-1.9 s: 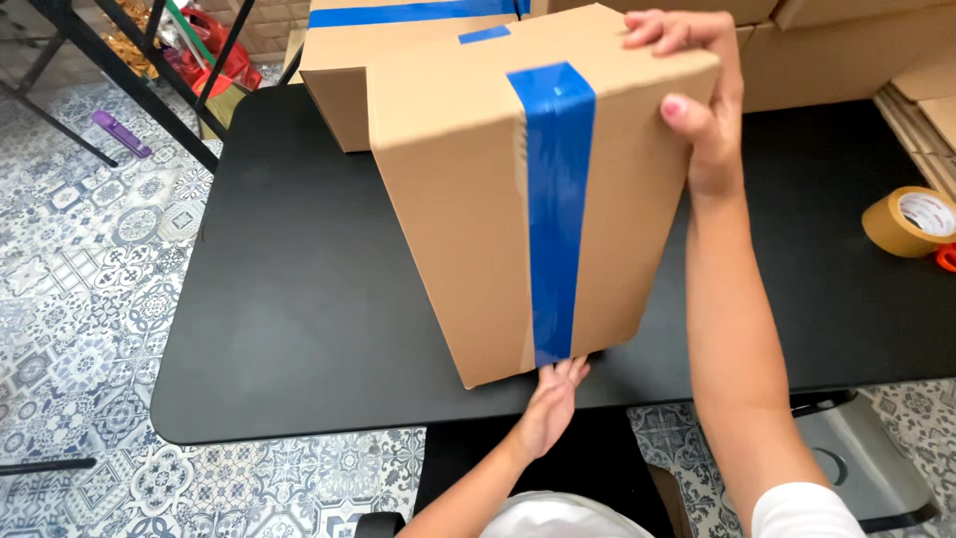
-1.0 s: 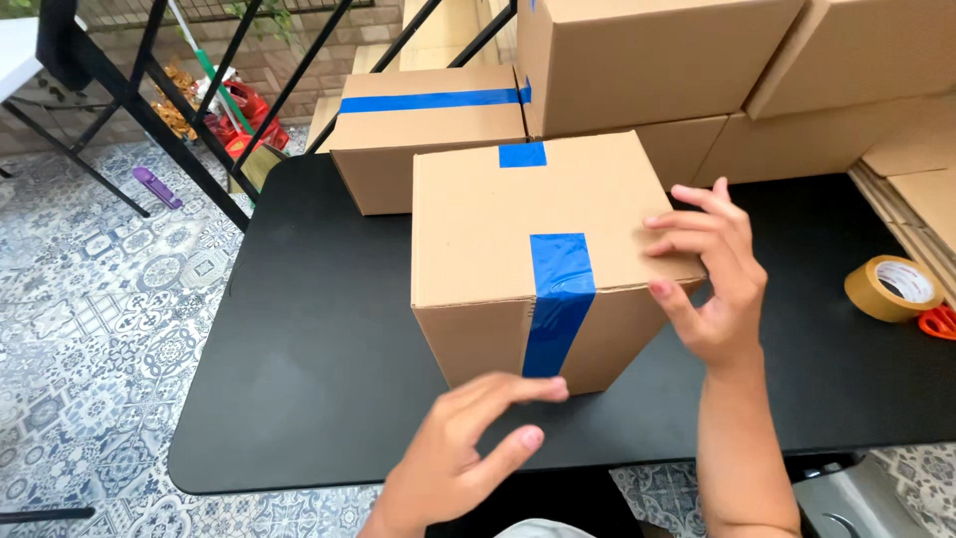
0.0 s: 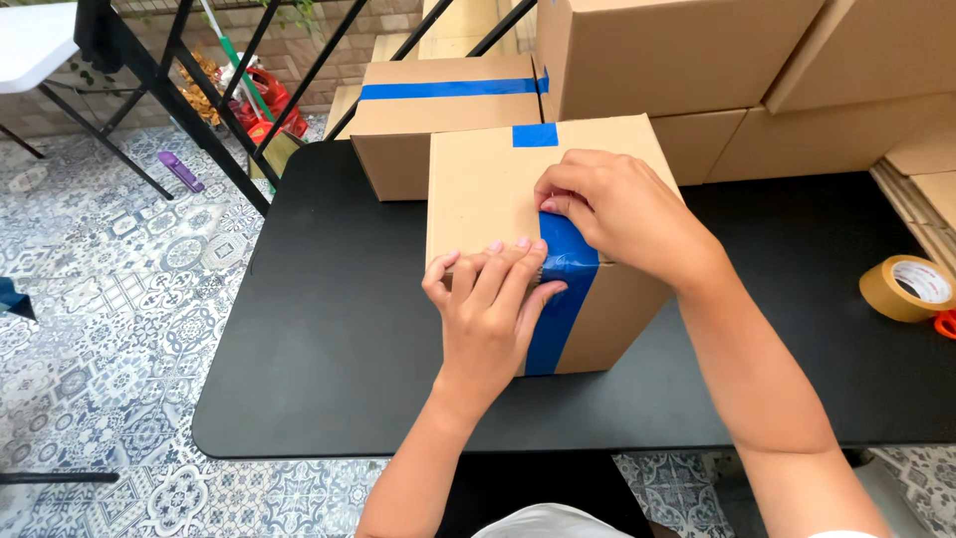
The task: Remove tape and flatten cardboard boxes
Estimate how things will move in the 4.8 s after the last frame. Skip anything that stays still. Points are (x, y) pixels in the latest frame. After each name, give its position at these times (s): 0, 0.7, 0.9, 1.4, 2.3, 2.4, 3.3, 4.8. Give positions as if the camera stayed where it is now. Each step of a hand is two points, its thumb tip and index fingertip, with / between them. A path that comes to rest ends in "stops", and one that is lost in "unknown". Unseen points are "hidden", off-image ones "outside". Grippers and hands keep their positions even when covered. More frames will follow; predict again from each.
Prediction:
blue tape strip: (562, 284) (557, 285) (559, 284) (559, 285) (559, 289) (560, 286) (562, 315) (588, 342)
left hand: (563, 284)/(542, 252) (560, 284)/(539, 251) (561, 284)/(540, 251) (559, 287)/(541, 255) (562, 286)/(541, 254) (562, 285)/(541, 250) (539, 271)/(540, 249) (505, 313)/(416, 264)
right hand: (546, 199)/(548, 205) (543, 201)/(543, 208) (543, 201)/(543, 212) (546, 201)/(544, 217) (546, 204)/(556, 209) (558, 204)/(567, 212) (605, 297)/(574, 291) (609, 346)/(668, 357)

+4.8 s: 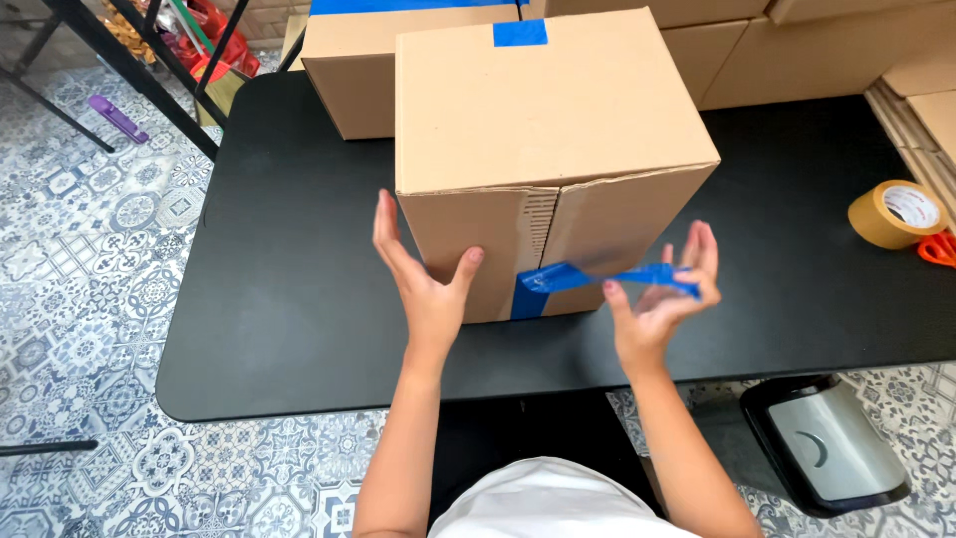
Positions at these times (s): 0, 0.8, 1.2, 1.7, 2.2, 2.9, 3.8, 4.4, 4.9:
cardboard box: (541, 172) (552, 241) (572, 252) (574, 256) (580, 253) (581, 249) (588, 244) (539, 149) (578, 193)
blue tape strip: (575, 278) (566, 241) (564, 224) (575, 228) (524, 224) (496, 231) (429, 235) (664, 90) (696, 91)
blue tape strip: (520, 33) hidden hidden hidden hidden hidden hidden (426, 159) (478, 136)
left hand: (486, 248)/(382, 196) (534, 175)/(528, 123) (548, 170)/(557, 143) (528, 209)/(580, 180) (491, 297)/(437, 226) (470, 282)/(404, 238) (472, 287)/(408, 247) (520, 304)/(453, 189) (602, 255)/(528, 149)
right hand: (599, 281)/(660, 289) (574, 340)/(623, 325) (576, 353)/(591, 320) (598, 296)/(593, 260) (549, 219)/(573, 185) (477, 239)/(521, 192) (420, 225)/(424, 245) (799, 46)/(758, 61) (800, 41)/(763, 76)

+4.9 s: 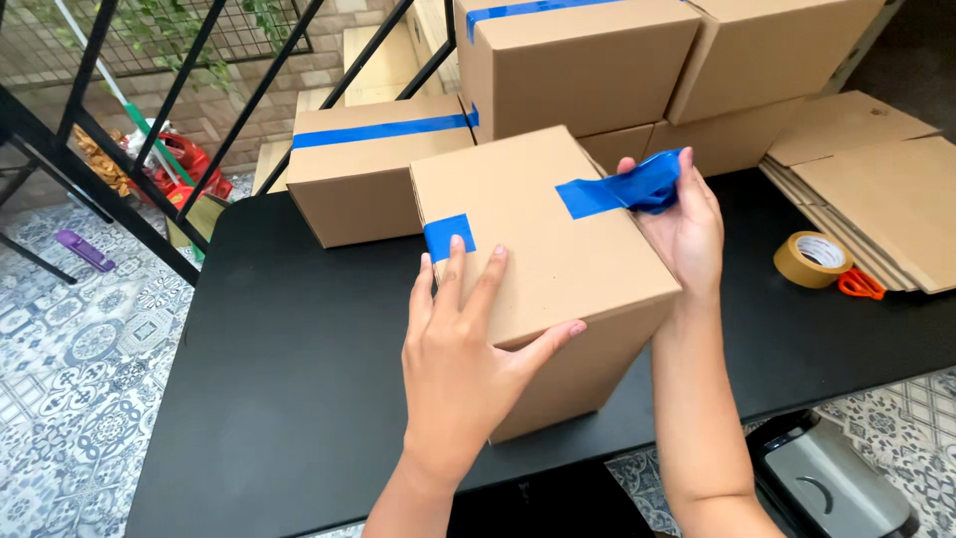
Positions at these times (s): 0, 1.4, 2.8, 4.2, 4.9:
cardboard box: (545, 276) (553, 270) (553, 270) (556, 278) (495, 290)
blue tape strip: (624, 188) (625, 312) (686, 319) (726, 319) (726, 319)
blue tape strip: (448, 236) (448, 236) (448, 236) (454, 240) (447, 259)
left hand: (576, 328)/(501, 248) (578, 318)/(618, 287) (529, 327)/(494, 283) (437, 282)/(419, 234) (553, 242)/(524, 181)
right hand: (691, 149)/(671, 174) (674, 317)/(634, 304) (717, 330)/(728, 321) (689, 246)/(668, 205) (636, 296)/(610, 293)

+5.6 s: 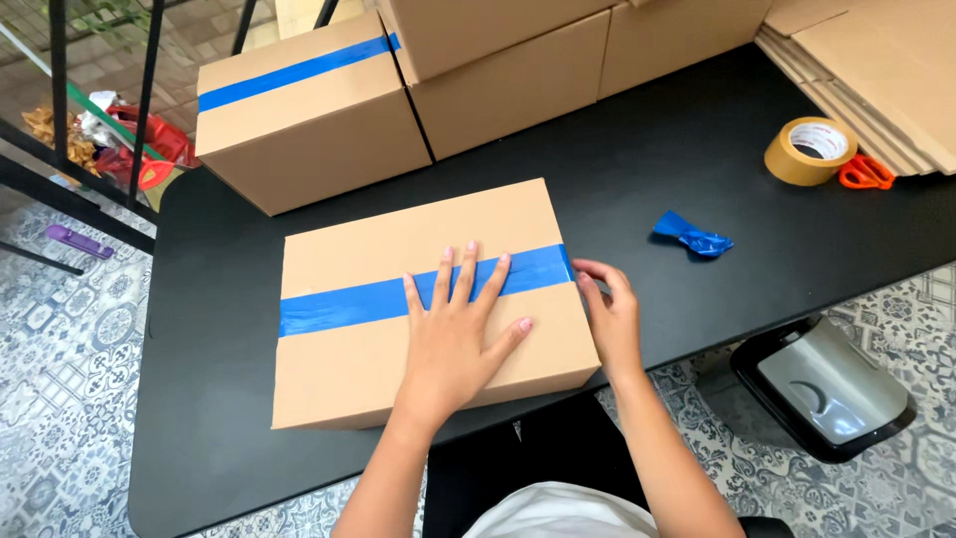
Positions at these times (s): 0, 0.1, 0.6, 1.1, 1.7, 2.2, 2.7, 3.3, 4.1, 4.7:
cardboard box: (430, 306) (431, 306) (435, 305) (450, 295) (468, 284) stops
left hand: (532, 323)/(510, 259) (533, 320)/(510, 257) (534, 297)/(500, 244) unknown
right hand: (577, 277)/(575, 263) (566, 257)/(560, 244) (549, 237)/(545, 230) (549, 234)/(547, 230) (551, 235)/(549, 231) (555, 241)/(553, 238) (556, 241)/(554, 236) (556, 240)/(556, 231) (554, 241)/(555, 234) (557, 244)/(556, 240)

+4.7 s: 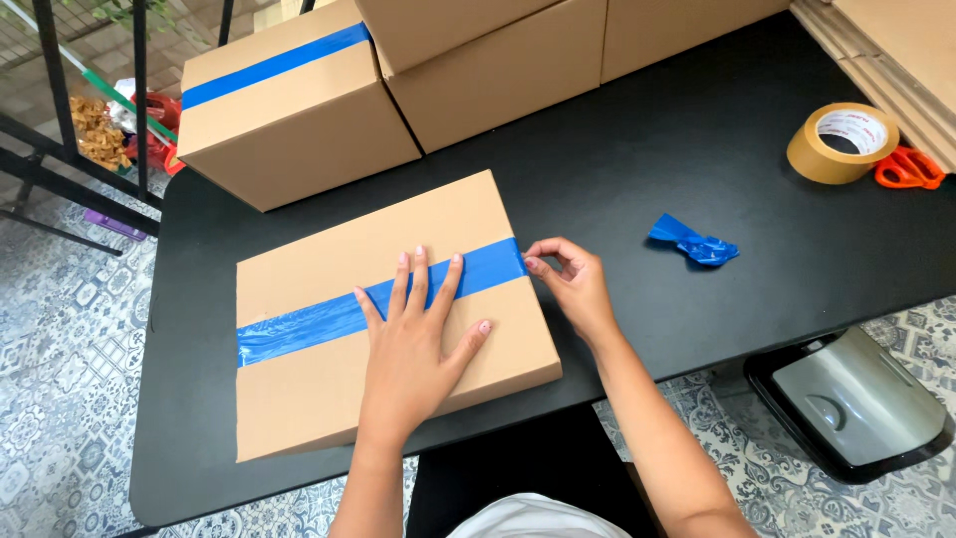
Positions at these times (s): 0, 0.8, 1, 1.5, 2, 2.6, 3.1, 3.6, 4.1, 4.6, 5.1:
cardboard box: (393, 318) (381, 330) (367, 315) (405, 214) (285, 247) (283, 239) (282, 232) (280, 227) (294, 226) (288, 234) (289, 240)
blue tape strip: (381, 302) (371, 308) (356, 302) (426, 290) (310, 315) (320, 320) (319, 316) (316, 308) (335, 307) (330, 304) (316, 341)
left hand: (491, 323)/(462, 258) (229, 350)/(210, 342) (248, 370)/(241, 350) (454, 346)/(472, 354) (292, 316)/(222, 274) (325, 310)/(250, 281) (332, 310)/(257, 282) (335, 308)/(261, 281) (336, 307)/(265, 281) (331, 313)/(262, 283) (326, 313)/(258, 281)
right hand: (524, 256)/(524, 251) (524, 256)/(495, 270) (508, 227)/(478, 255) (331, 272)/(257, 166) (299, 254)/(276, 235) (293, 258)/(272, 253) (296, 252)/(278, 258) (296, 242)/(297, 258) (300, 233)/(308, 244) (237, 208)/(247, 202) (287, 312)/(294, 310)

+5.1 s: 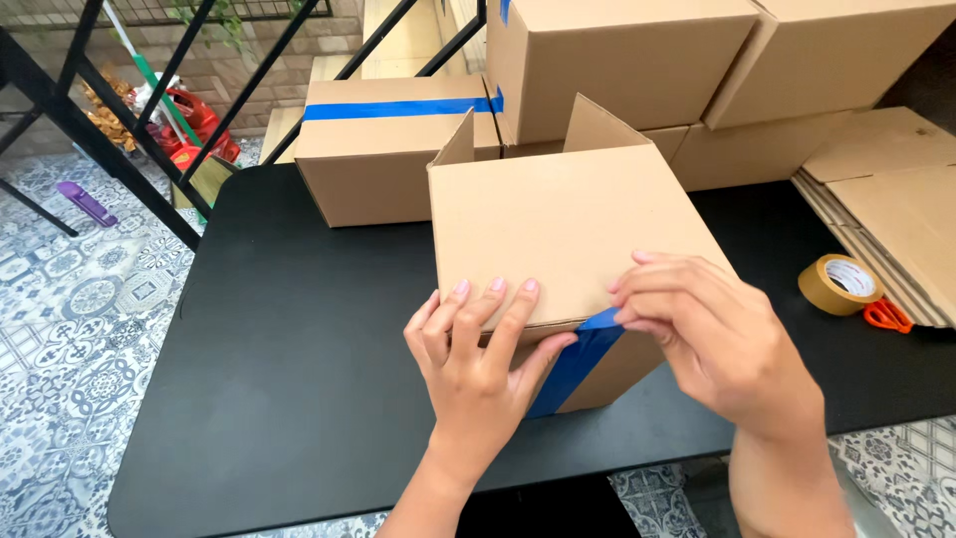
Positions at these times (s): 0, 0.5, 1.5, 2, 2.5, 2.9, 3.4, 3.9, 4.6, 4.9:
cardboard box: (571, 262) (581, 254) (587, 258) (542, 257) (541, 284) (537, 316) (536, 319) (535, 325) (534, 293) (536, 300)
blue tape strip: (586, 351) (598, 352) (568, 412) (585, 379) (585, 322) (568, 318) (557, 323) (590, 323) (726, 316) (707, 322)
left hand: (574, 330)/(533, 290) (568, 324)/(538, 286) (573, 323)/(542, 285) (553, 314)/(499, 283) (383, 356)/(353, 335) (419, 398)/(400, 403) (414, 404)/(382, 375) (478, 335)/(460, 275) (479, 329)/(441, 278) (480, 336)/(442, 284)
right hand: (631, 316)/(620, 317) (608, 389)/(608, 381) (558, 470)/(572, 465) (645, 374)/(643, 358) (690, 268)/(726, 221) (639, 265)/(648, 212) (524, 341)/(545, 298) (519, 345)/(523, 334) (781, 291)/(811, 293) (725, 324)/(727, 334)

